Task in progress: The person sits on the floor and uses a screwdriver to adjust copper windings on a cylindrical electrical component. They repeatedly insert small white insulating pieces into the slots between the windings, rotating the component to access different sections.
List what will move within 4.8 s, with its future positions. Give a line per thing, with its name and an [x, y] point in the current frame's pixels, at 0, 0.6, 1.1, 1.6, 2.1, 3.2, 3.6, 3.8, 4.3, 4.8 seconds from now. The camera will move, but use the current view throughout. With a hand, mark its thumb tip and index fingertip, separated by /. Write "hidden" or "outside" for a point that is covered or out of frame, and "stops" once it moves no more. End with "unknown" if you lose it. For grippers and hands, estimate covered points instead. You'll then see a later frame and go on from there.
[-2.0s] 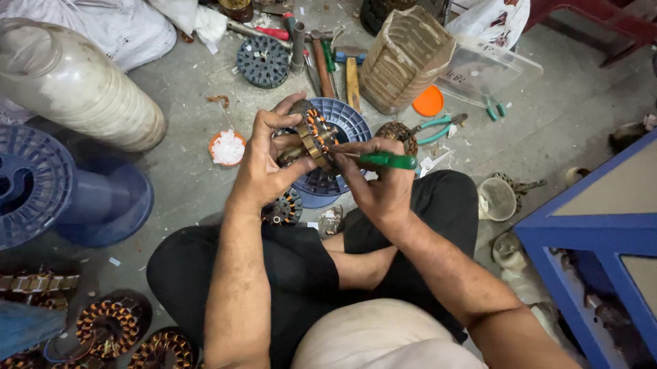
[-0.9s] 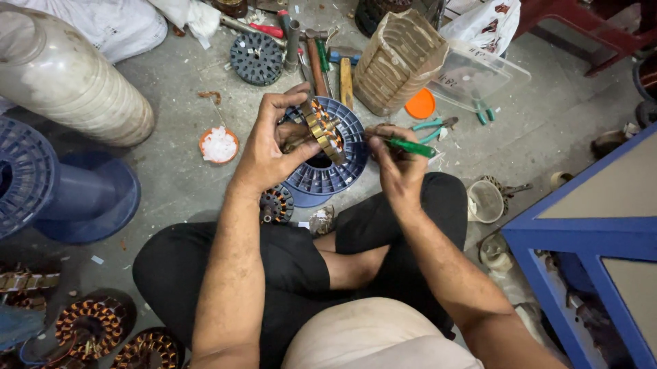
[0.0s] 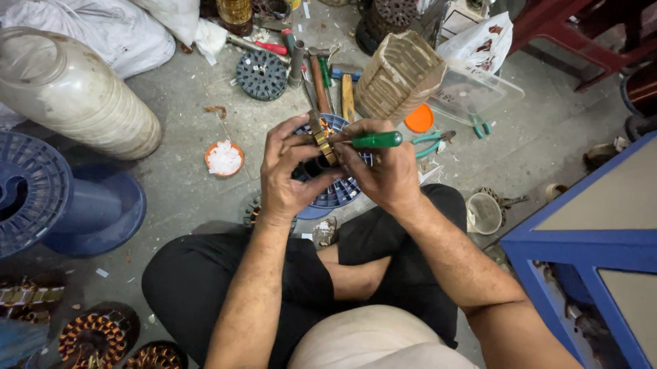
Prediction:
copper-wound stator with shaft: [322, 140] [328, 140] stops
green-handled screwdriver: [365, 141] [365, 135] [359, 217] hidden hidden [331, 208] stops
small white insulating piece: hidden hidden hidden hidden hidden [376, 244] [382, 224] [386, 189] hidden hidden
left hand: [344, 172]/[321, 147] [345, 166]/[324, 154] [229, 124]/[225, 122] [230, 159]/[222, 153] [229, 146]/[226, 142] [374, 248]/[370, 241] [381, 230]/[375, 226] [344, 171]/[341, 168] [327, 156]/[327, 105] [326, 153]/[324, 106]
right hand: [341, 149]/[354, 128] [342, 144]/[352, 128] [379, 235]/[369, 221] [348, 206]/[343, 203] [349, 212]/[352, 208] [385, 249]/[383, 241] [389, 233]/[387, 217] [395, 198]/[392, 188] [360, 158]/[354, 142] [351, 150]/[340, 136]

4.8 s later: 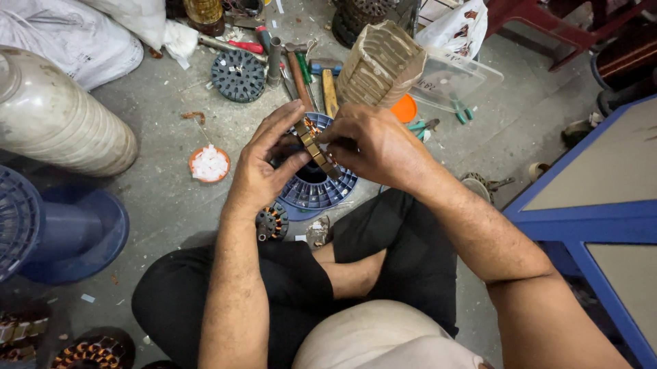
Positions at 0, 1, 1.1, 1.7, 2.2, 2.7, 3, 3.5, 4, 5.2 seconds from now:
left hand: [310, 158]/[303, 111] [310, 164]/[301, 111] [311, 164]/[301, 111] [311, 164]/[299, 111] [310, 162]/[294, 141] [305, 158]/[300, 151] [305, 155]/[297, 147] [293, 148]/[280, 130] [343, 183]/[306, 103] [206, 152]/[206, 147]
right hand: [335, 153]/[323, 140] [333, 150]/[321, 143] [333, 151]/[319, 142] [331, 158]/[323, 146] [332, 154]/[330, 143] [331, 155]/[326, 146] [327, 150]/[320, 124] [359, 152]/[359, 135] [356, 192]/[359, 187] [357, 207]/[360, 198]

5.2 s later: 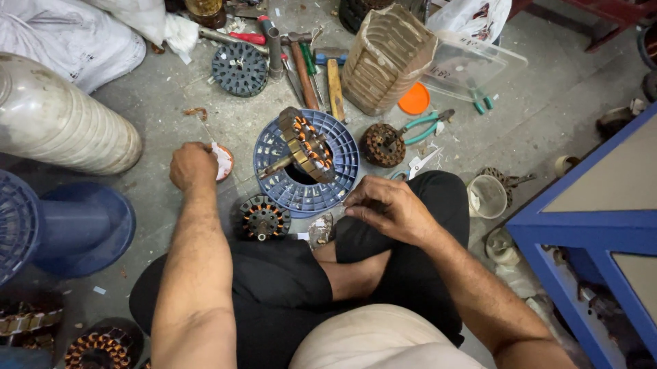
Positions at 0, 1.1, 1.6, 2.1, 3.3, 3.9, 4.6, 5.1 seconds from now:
copper-wound stator with shaft: [306, 145] [306, 145] [306, 145] [306, 145] [306, 145] [300, 160] stops
small white insulating piece: hidden [338, 192] [343, 198] [353, 194] [325, 195] [314, 160] hidden hidden
left hand: [207, 153]/[206, 147] [337, 200]/[345, 166] [335, 208]/[333, 197] [346, 202]/[339, 195] [315, 199]/[313, 188] [290, 176]/[285, 133] [297, 169]/[291, 130] [299, 168]/[293, 130]
right hand: [350, 214]/[352, 205] [349, 200]/[353, 184] [355, 208]/[359, 192] [362, 203]/[360, 182] [339, 217]/[335, 193] [327, 168]/[317, 152] [317, 160]/[306, 151] [313, 153]/[315, 142]

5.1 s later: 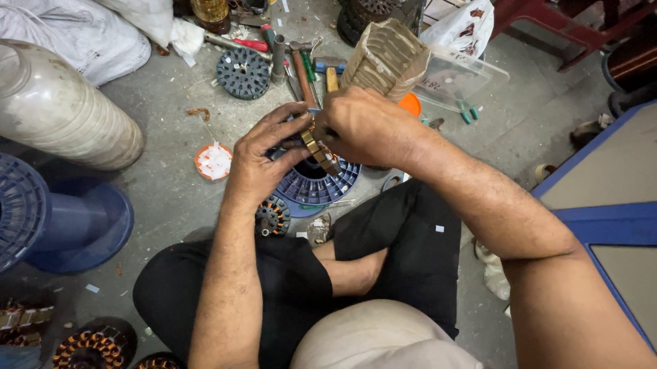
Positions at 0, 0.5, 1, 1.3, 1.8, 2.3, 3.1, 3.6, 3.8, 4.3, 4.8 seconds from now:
left hand: [312, 157]/[309, 119] [309, 153]/[309, 119] [309, 154]/[308, 119] [310, 155]/[307, 120] [310, 154]/[308, 119] [309, 158]/[309, 118] [314, 160]/[311, 119] [312, 161]/[310, 116] [311, 163]/[299, 112] [303, 160]/[298, 150] [301, 154]/[296, 149]
right hand: [327, 141]/[329, 131] [325, 142]/[325, 134] [330, 140]/[323, 134] [331, 144]/[322, 139] [331, 145]/[320, 140] [330, 142]/[326, 142] [329, 152]/[325, 139] [330, 155]/[320, 140] [335, 149]/[327, 133] [327, 150]/[326, 140] [324, 149]/[321, 141]

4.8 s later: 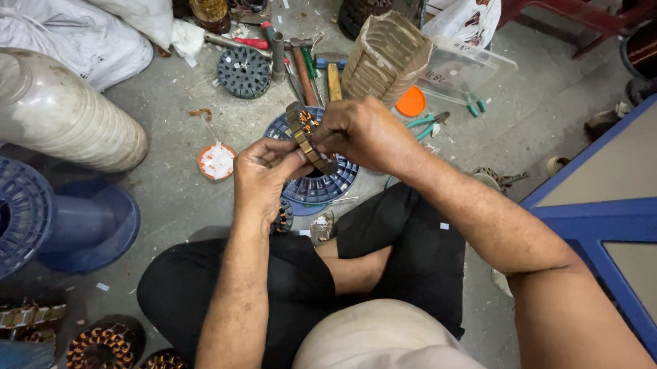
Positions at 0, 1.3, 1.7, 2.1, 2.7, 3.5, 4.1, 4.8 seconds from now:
copper-wound stator with shaft: [309, 139] [329, 134] [358, 121] [364, 123] [344, 134] [315, 146] [304, 137] [306, 134]
green-handled screwdriver: [321, 202] hidden hidden hidden hidden hidden hidden [350, 203]
left hand: [300, 153]/[295, 147] [346, 168]/[311, 89] [371, 163]/[359, 77] [375, 165]/[369, 72] [349, 175]/[359, 113] [309, 177]/[298, 113] [308, 162]/[287, 110] [301, 153]/[284, 109]
right hand: [322, 147]/[318, 139] [348, 175]/[340, 123] [377, 156]/[364, 117] [379, 157]/[364, 124] [358, 177]/[356, 137] [331, 192]/[326, 151] [326, 145]/[315, 135] [362, 209]/[356, 201]

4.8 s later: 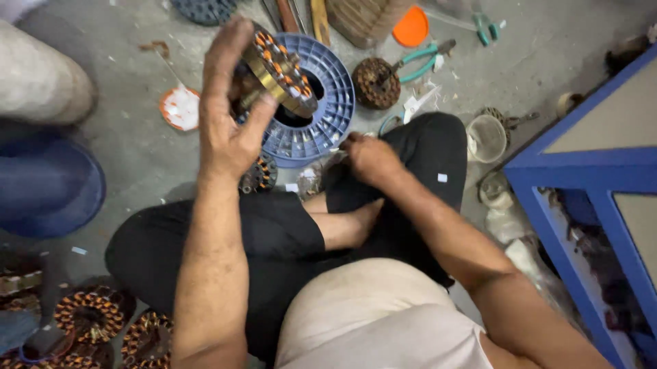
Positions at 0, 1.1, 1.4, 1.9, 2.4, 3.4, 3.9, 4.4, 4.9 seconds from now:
copper-wound stator with shaft: [275, 74] [277, 76] [280, 77] [291, 86] [283, 83] [276, 79] [275, 79] [274, 74] [279, 70]
green-handled screwdriver: [341, 151] outside outside [249, 4] [245, 2] [277, 32] [338, 89] [373, 199] [373, 199]
left hand: [272, 98]/[243, 41] [312, 115]/[261, 80] [315, 118]/[264, 82] [319, 118]/[272, 86] [317, 119]/[267, 84] [308, 118]/[262, 89] [308, 116]/[257, 91] [304, 124]/[239, 60] [311, 128]/[238, 49]
right hand: [353, 158]/[347, 149] [273, 37]/outside [269, 44]/outside [271, 49]/[252, 18] [265, 40]/[226, 8] [276, 66]/[271, 34] [356, 122]/[348, 109] [384, 188]/[387, 174] [434, 173]/[434, 163]

